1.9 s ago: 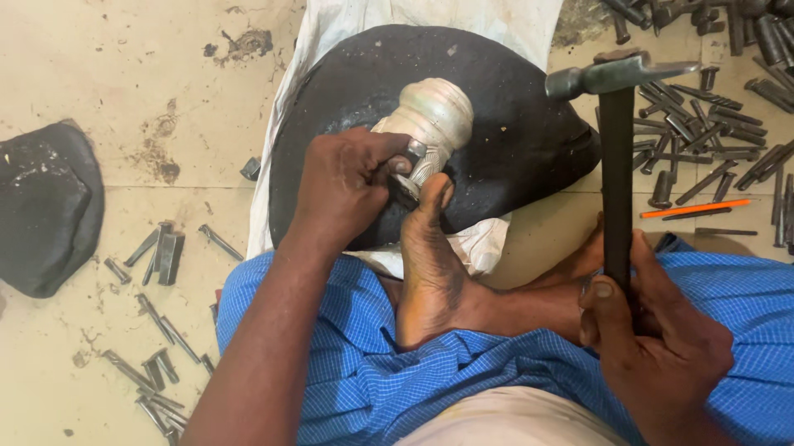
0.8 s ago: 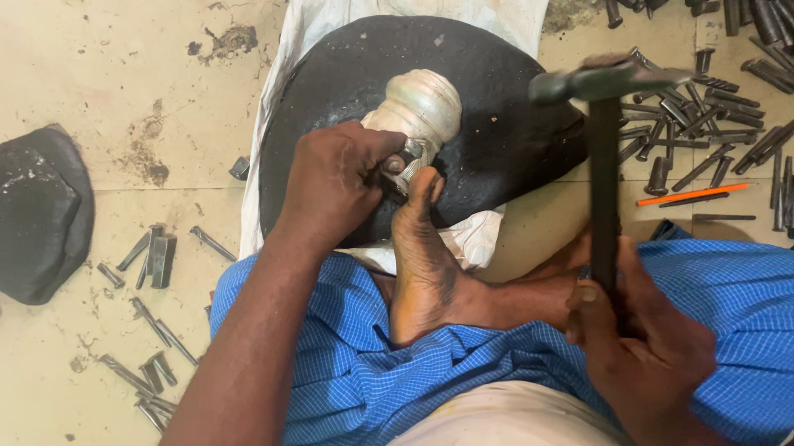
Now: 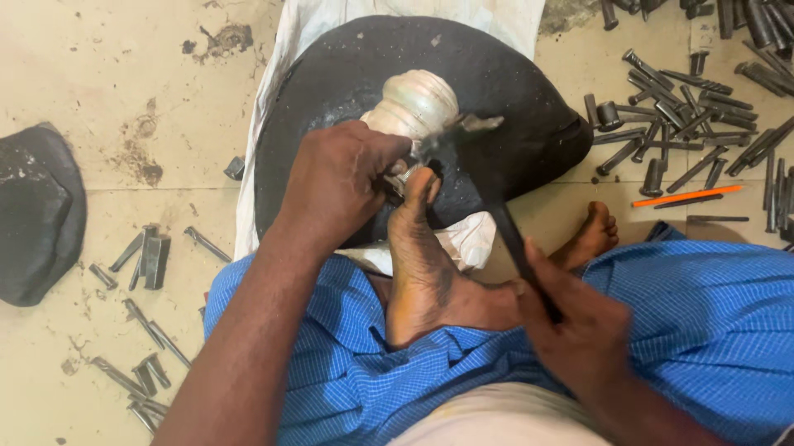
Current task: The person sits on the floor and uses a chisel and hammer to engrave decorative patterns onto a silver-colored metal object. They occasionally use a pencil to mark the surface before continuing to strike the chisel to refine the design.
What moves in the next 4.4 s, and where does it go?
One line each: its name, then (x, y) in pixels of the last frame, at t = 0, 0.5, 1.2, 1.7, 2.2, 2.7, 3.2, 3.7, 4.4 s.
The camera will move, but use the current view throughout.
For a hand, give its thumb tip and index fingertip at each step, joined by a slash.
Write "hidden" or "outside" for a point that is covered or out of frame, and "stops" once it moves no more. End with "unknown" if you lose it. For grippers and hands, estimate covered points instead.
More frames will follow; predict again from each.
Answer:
metal hammer with dark handle: (494, 204) (543, 107) (363, 14) (456, 89) (513, 143) (509, 147) (542, 113) (545, 132) (551, 141)
small steel chisel: (407, 154) (309, 103) (297, 121) (279, 107) (349, 119) (354, 124) (345, 110) (358, 119) (355, 120)
engraved silver vessel: (407, 121) (407, 121) (377, 112) (374, 103) stops
left hand: (384, 168)/(399, 151) (321, 106)/(313, 97) (308, 121)/(302, 120) (299, 118)/(294, 104) (357, 134)/(348, 112) (352, 134)/(357, 112) (350, 128)/(347, 106) (354, 132)/(359, 108) (356, 132)/(353, 111)
right hand: (537, 287)/(544, 256) (523, 179)/(529, 161) (380, 103)/(398, 57) (464, 152)/(482, 116) (544, 232)/(550, 177) (545, 251)/(547, 187) (576, 213)/(582, 151) (586, 238)/(597, 174) (582, 243)/(592, 187)

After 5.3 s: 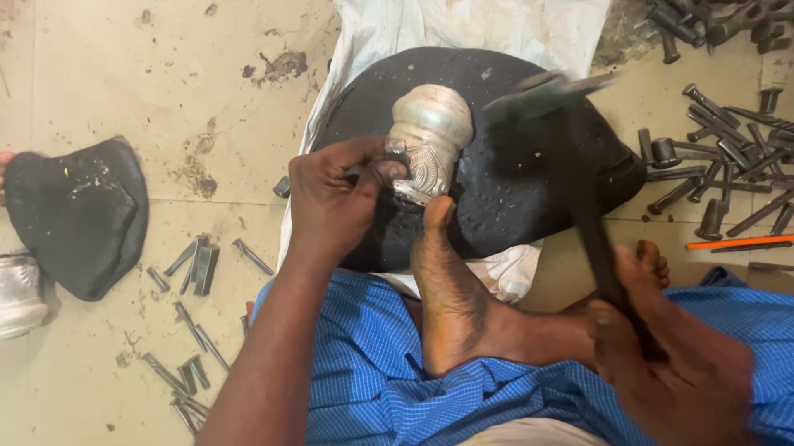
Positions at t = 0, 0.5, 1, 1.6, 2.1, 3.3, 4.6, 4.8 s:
metal hammer with dark handle: (586, 198) (612, 191) (593, 209) (572, 230) (752, 350) (510, 235) (512, 242) (517, 245)
small steel chisel: (391, 152) (412, 163) (415, 166) (411, 169) (417, 170) (426, 180) (438, 185) (441, 186)
left hand: (393, 163)/(398, 143) (397, 175)/(409, 150) (397, 176)/(410, 153) (395, 179)/(406, 158) (389, 185)/(410, 160) (403, 202)/(425, 170) (429, 203)/(435, 181) (437, 203)/(442, 183)
right hand: (599, 312)/(616, 263) (631, 331)/(648, 291) (682, 352)/(671, 342) (587, 339)/(607, 285) (632, 340)/(647, 291) (538, 315)/(559, 270) (539, 324)/(558, 283) (542, 325)/(557, 283)

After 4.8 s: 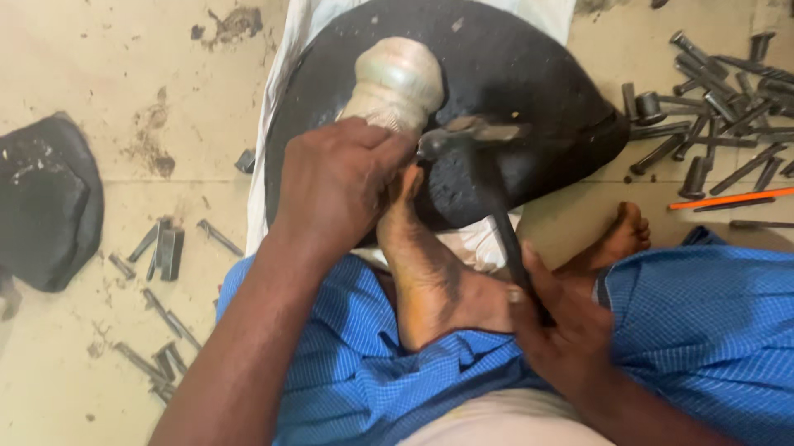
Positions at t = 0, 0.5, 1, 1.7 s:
metal hammer with dark handle: (499, 211) (560, 173) (539, 127) (411, 25)
small steel chisel: (411, 149) (207, 113) (303, 115) (366, 204)
engraved silver vessel: (391, 98) (391, 98) (391, 98) (376, 140)
left hand: (408, 168)/(412, 145) (233, 107)/(229, 104) (313, 114)/(307, 111) (376, 204)/(369, 194)
right hand: (526, 294)/(541, 250) (554, 252)/(547, 224) (497, 199)/(508, 184) (422, 103)/(431, 79)

